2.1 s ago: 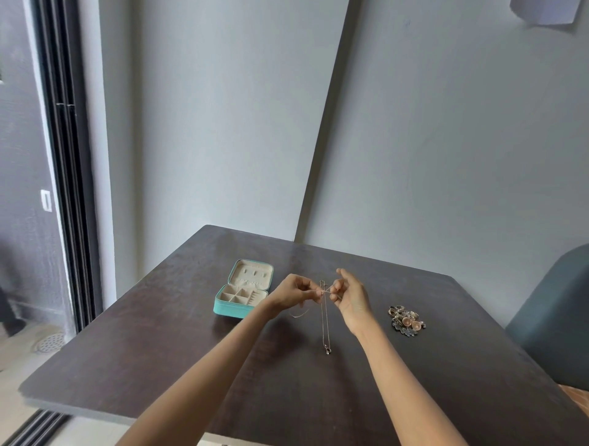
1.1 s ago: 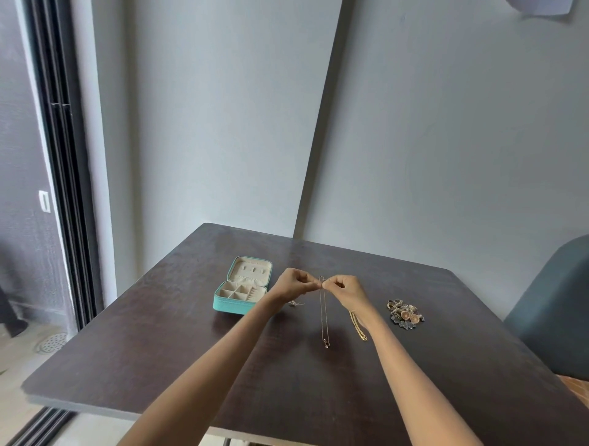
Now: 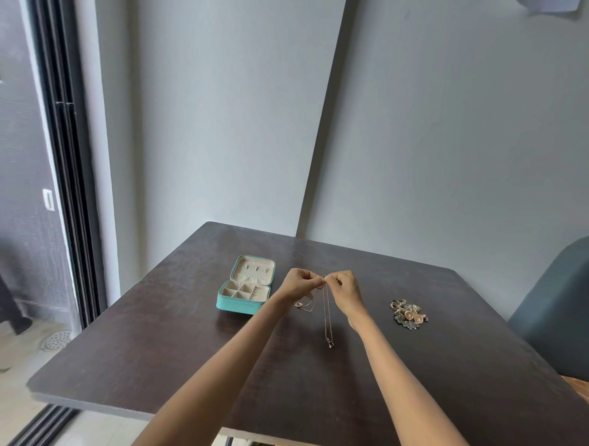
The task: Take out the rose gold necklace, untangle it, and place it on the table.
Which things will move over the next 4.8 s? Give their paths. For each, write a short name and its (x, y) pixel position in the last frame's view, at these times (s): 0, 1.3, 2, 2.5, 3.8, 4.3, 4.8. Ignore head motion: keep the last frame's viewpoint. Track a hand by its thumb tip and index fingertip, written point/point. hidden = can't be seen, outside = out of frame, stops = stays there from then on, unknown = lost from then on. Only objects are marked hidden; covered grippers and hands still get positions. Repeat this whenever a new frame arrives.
rose gold necklace with ring pendant: (306, 303) (313, 306) (314, 307) (311, 307) (315, 287) (317, 277) (328, 277)
left hand: (321, 283)/(323, 287) (327, 281)/(322, 287) (322, 277)/(322, 285) (316, 279)/(319, 282) (302, 246)/(305, 247) (318, 226)/(321, 227) (324, 235)/(328, 242)
right hand: (325, 277)/(318, 288) (326, 278)/(322, 283) (330, 279)/(326, 282) (326, 278)/(322, 282) (319, 269)/(318, 266) (323, 255)/(327, 250) (333, 240)/(330, 242)

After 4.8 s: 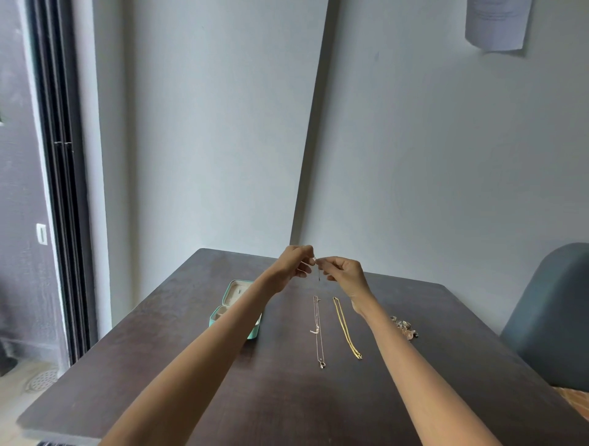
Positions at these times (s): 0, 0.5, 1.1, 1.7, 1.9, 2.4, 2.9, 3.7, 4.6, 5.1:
rose gold necklace with ring pendant: (316, 296) (312, 304) (296, 297) (310, 280) (308, 276) (306, 294) (302, 300) (298, 315) (297, 331) (297, 332)
left hand: (310, 256)/(314, 263) (312, 267)/(312, 270) (318, 263)/(315, 271) (296, 273)/(289, 284) (289, 275)/(283, 283) (292, 250)/(303, 269) (306, 249)/(309, 263) (304, 259)/(303, 272) (306, 278)/(301, 286) (292, 291)/(293, 293)
right hand: (319, 261)/(316, 262) (322, 268)/(322, 276) (336, 261)/(333, 267) (342, 241)/(346, 241) (337, 233)/(339, 224) (316, 240)/(308, 229) (314, 251)/(314, 243) (311, 274)/(308, 281) (306, 288)/(306, 289) (297, 292)/(297, 291)

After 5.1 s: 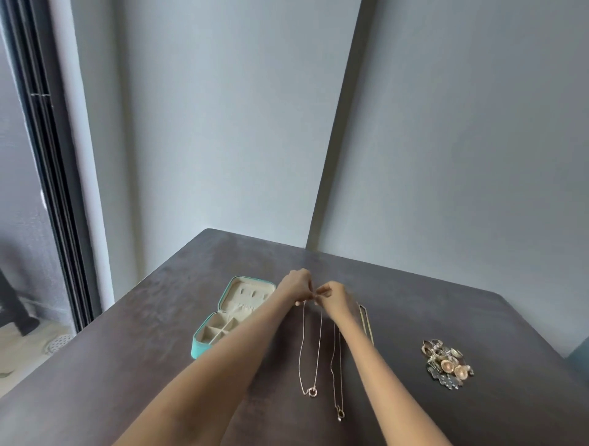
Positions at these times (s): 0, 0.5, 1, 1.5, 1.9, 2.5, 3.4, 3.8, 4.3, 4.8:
rose gold necklace with ring pendant: (311, 347) (310, 352) (313, 415) (310, 410) (310, 412) (311, 421) (322, 414) (322, 399) (338, 419) (338, 419)
yellow gold chain necklace: (367, 326) (367, 326) (367, 326) (367, 326) (367, 326) (367, 326) (367, 326) (367, 326) (371, 354) (372, 359)
left hand: (308, 294)/(309, 297) (308, 295)/(308, 292) (305, 300)/(304, 294) (305, 294)/(305, 290) (304, 293)/(305, 288) (305, 294)/(304, 289) (304, 294)/(305, 288) (315, 287)/(315, 283) (360, 317)/(369, 316) (359, 310)/(364, 309)
right hand: (315, 297)/(315, 294) (343, 322)/(322, 321) (325, 372)/(306, 384) (330, 375)/(304, 387) (321, 377)/(303, 392) (327, 374)/(310, 388) (313, 384)/(308, 402) (343, 372)/(320, 382) (416, 394)/(391, 399) (409, 405)/(390, 416)

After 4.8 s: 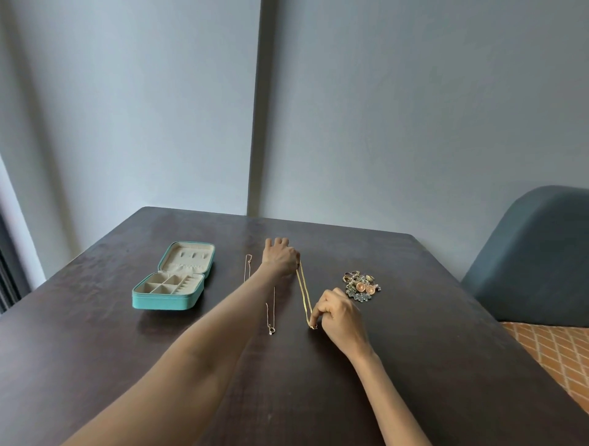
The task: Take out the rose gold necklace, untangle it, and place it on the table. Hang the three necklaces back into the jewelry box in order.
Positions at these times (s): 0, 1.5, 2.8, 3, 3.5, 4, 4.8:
yellow gold chain necklace: (305, 294) (306, 298) (307, 275) (299, 279) (302, 271) (285, 254) (292, 261)
left hand: (292, 257)/(297, 257) (292, 253)/(303, 247) (307, 213)/(310, 223) (293, 215)/(303, 218) (303, 233)/(302, 255) (281, 227)/(288, 230) (297, 244)/(304, 254)
right hand: (326, 315)/(312, 326) (324, 280)/(311, 276) (316, 253)/(310, 257) (304, 259)/(296, 265) (309, 235)/(309, 247) (283, 267)/(281, 269) (289, 276)/(286, 281)

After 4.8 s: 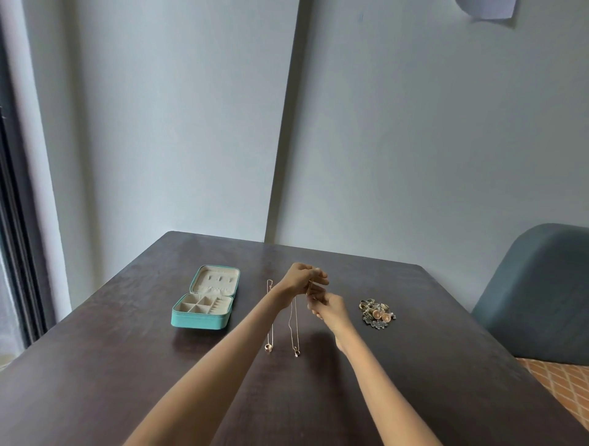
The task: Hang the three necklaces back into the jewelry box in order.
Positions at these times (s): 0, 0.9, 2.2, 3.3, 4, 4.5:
yellow gold chain necklace: (314, 287) (312, 292) (313, 283) (257, 252) (224, 270) (214, 283)
turquoise jewelry box: (206, 299) (206, 299) (206, 299) (206, 299) (204, 301) (213, 309)
left hand: (318, 272)/(324, 281) (316, 277)/(321, 291) (313, 282)/(309, 270) (251, 263)/(251, 255) (197, 278)/(192, 277) (205, 278)/(210, 282)
right hand: (309, 302)/(307, 307) (317, 291)/(325, 284) (322, 277)/(325, 271) (266, 246)/(271, 239) (226, 265)/(230, 259) (218, 272)/(220, 264)

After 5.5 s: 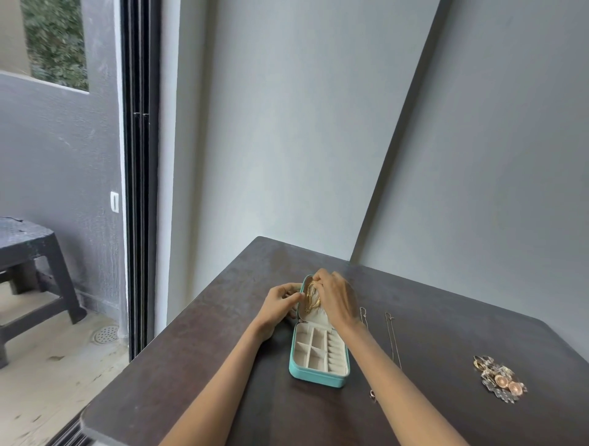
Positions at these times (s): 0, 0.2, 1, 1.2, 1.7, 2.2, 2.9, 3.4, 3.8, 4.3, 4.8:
right hand: (319, 278)/(317, 276) (320, 282)/(316, 283) (324, 303)/(317, 295) (328, 300)/(321, 294) (322, 305)/(315, 294) (331, 316)/(316, 302) (330, 330)/(312, 319) (329, 335)/(311, 326) (330, 340)/(310, 328) (332, 337)/(312, 325) (336, 336)/(316, 321)

